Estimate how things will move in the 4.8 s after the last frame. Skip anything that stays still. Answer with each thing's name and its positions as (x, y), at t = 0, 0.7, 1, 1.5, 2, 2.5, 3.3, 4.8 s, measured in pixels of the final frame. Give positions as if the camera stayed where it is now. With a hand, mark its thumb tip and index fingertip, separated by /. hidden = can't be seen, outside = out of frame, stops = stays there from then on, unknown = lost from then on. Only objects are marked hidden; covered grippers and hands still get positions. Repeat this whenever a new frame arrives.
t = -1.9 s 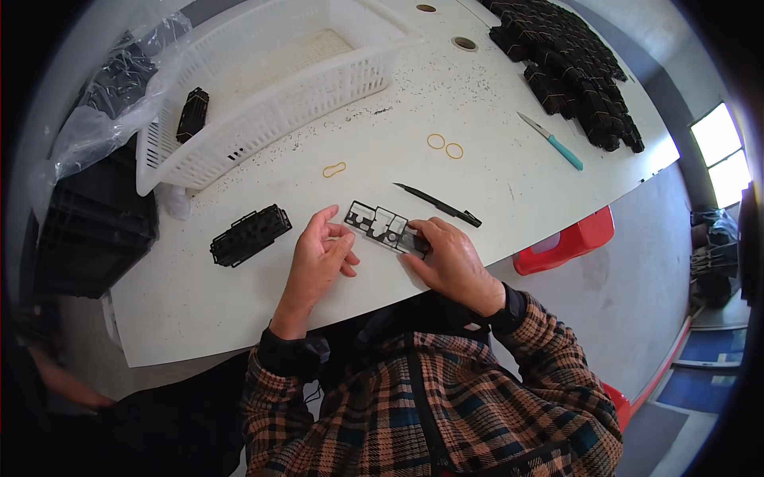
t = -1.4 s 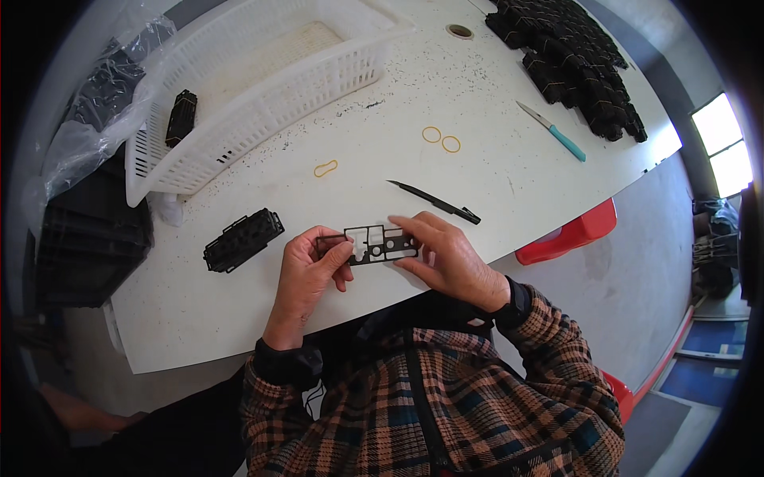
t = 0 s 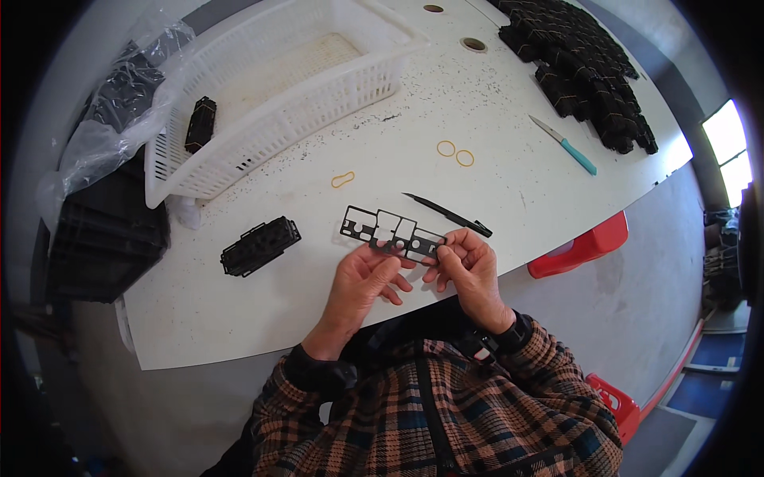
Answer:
flat black plastic frame with cutouts: (394, 235) (367, 240) (372, 247) (367, 242) (372, 241) (371, 240) (392, 226) (393, 227)
black craft knife: (450, 215) (452, 215) (454, 213) (444, 240) (430, 242) (420, 249) (402, 249) (403, 252)
left hand: (393, 255)/(398, 249) (362, 246)/(364, 260) (365, 254)/(360, 266) (364, 256)/(353, 260) (367, 255)/(355, 259) (366, 250)/(358, 249) (392, 226)/(376, 227) (391, 226)/(377, 227)
right hand: (440, 248)/(438, 246) (468, 211)/(471, 200) (469, 232)/(468, 225) (456, 253)/(442, 230) (448, 258)/(434, 235) (440, 264)/(424, 242) (432, 277)/(413, 246) (438, 288)/(415, 249)

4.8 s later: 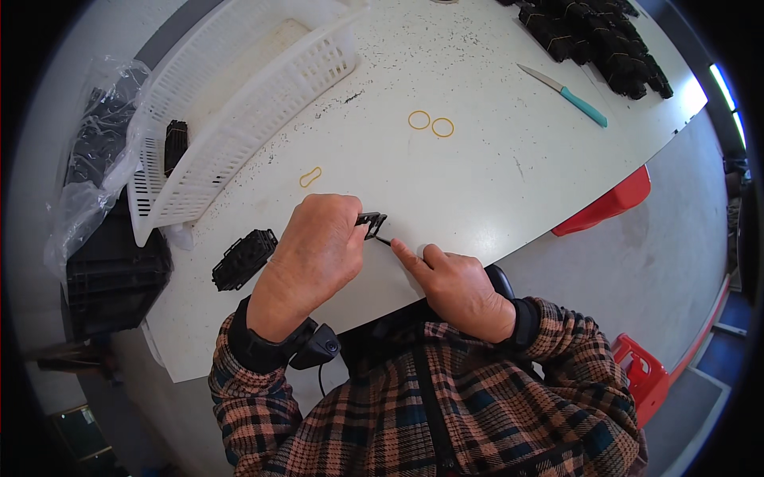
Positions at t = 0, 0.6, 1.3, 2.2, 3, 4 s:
flat black plastic frame with cutouts: (366, 223) (367, 224) (358, 230) (349, 234) (350, 228) (350, 228)
black craft knife: (389, 242) (397, 233) (391, 244) (410, 246) (446, 189) (469, 184)
elongated yellow rubber band: (310, 176) (310, 176) (310, 176) (310, 176) (312, 176) (348, 117)
left hand: (360, 225)/(345, 228) (361, 224)/(344, 226) (354, 232)/(340, 236) (345, 244)/(339, 249) (314, 201)/(309, 192) (260, 167)/(246, 145)
right hand: (431, 277)/(398, 240) (432, 263)/(408, 232) (426, 269)/(402, 240) (440, 261)/(420, 235) (462, 202)/(453, 182) (466, 241)/(454, 208)

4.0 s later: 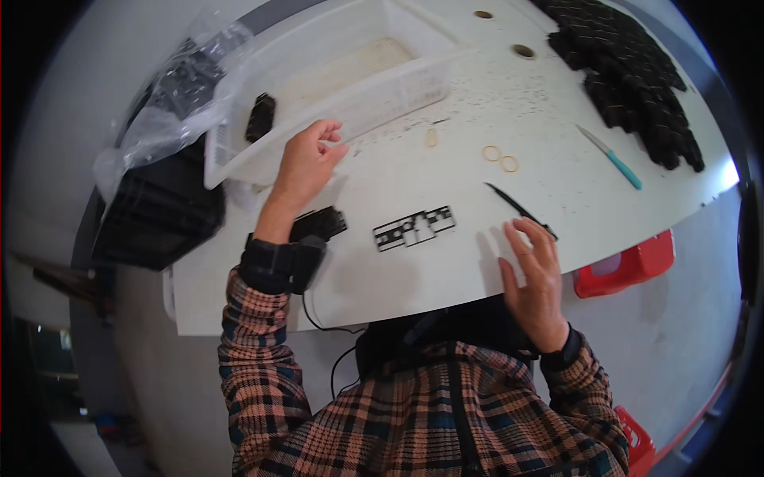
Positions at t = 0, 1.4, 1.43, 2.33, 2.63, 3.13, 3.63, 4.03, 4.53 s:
flat black plastic frame with cutouts: hidden hidden hidden hidden (305, 230) (333, 246) (419, 241) (471, 245) (458, 252)
stack of black plastic frames: (314, 227) (308, 226) (308, 228) (298, 234) (297, 241) stops
left hand: (348, 155)/(338, 133) (299, 247)/(294, 217) (299, 247)/(293, 217) (304, 245)/(295, 223) (299, 241)/(294, 235) (317, 249)/(314, 245) (400, 237)/(403, 233) (374, 181)/(386, 172) (421, 148)/(432, 144)
right hand: (511, 259)/(510, 225) (473, 253)/(467, 218) (472, 250)/(465, 215) (423, 258)/(407, 226) (423, 259)/(407, 227) (411, 251)/(400, 219) (456, 214)/(452, 233) (502, 218)/(499, 234) (476, 264)/(462, 214)

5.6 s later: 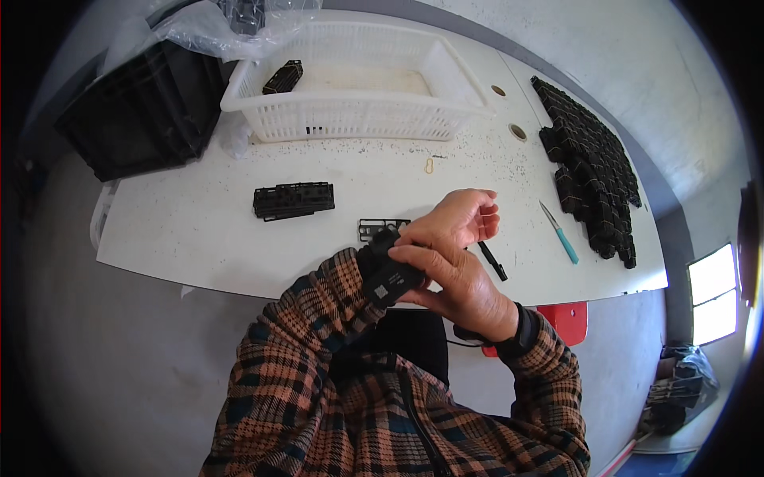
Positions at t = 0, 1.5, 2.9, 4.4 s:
left hand: (495, 195)/(494, 195) (414, 107)/(427, 100) (508, 250)/(497, 242) (475, 307)/(472, 275)
right hand: (405, 296)/(396, 246) (416, 256)/(439, 192) (527, 163)/(520, 158) (530, 163)/(521, 151)

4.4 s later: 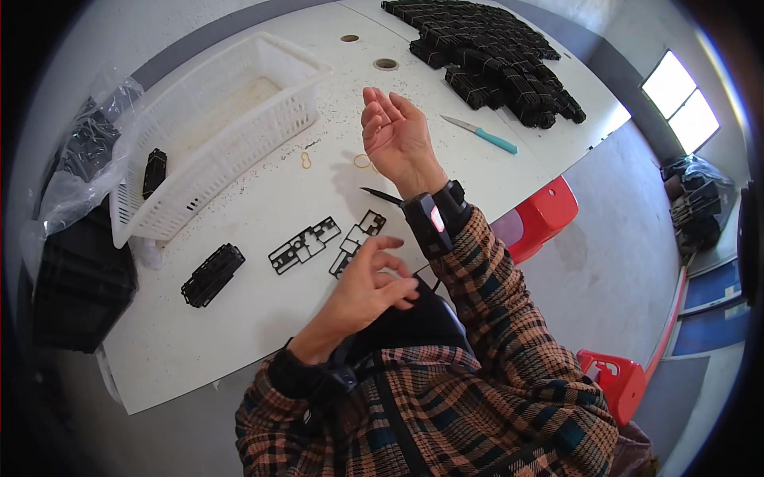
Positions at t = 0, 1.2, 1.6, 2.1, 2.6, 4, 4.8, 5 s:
flat black plastic frame with cutouts: (304, 244) (311, 235) (311, 230) (310, 234) (300, 221) (257, 244) stops
flat black plastic frame with cutouts: (357, 242) (357, 242) (357, 242) (350, 246) (352, 251) (334, 237) stops
left hand: (412, 278)/(399, 244) (299, 259)/(287, 232) (300, 257)/(287, 232) (300, 258)/(286, 235) (293, 243)/(277, 234) (243, 164)/(253, 154) (286, 164)/(285, 154) (301, 162)/(303, 156)
right hand: (390, 97)/(375, 92) (340, 238)/(325, 214) (351, 230)/(333, 203) (378, 250)/(360, 226) (382, 254)/(372, 230) (280, 325)/(262, 302) (297, 321)/(285, 293) (299, 315)/(278, 277)

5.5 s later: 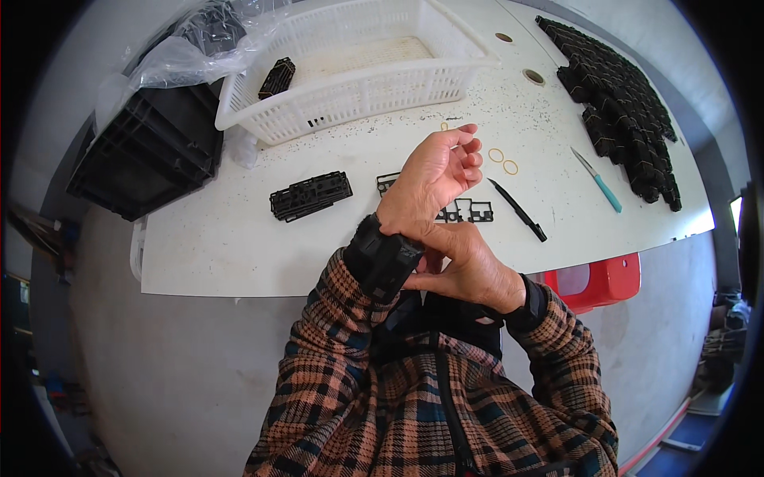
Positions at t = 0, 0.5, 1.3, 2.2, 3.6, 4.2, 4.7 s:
left hand: (469, 137)/(471, 131) (462, 133)/(464, 125) (395, 104)/(393, 93) (386, 111)/(383, 100) (384, 117)/(382, 105) (401, 225)/(402, 206) (417, 239)/(421, 211)
right hand: (404, 283)/(389, 227) (402, 293)/(390, 228) (414, 273)/(399, 223) (387, 281)/(379, 212) (415, 250)/(403, 201) (501, 221)/(502, 198) (473, 237)/(474, 209)

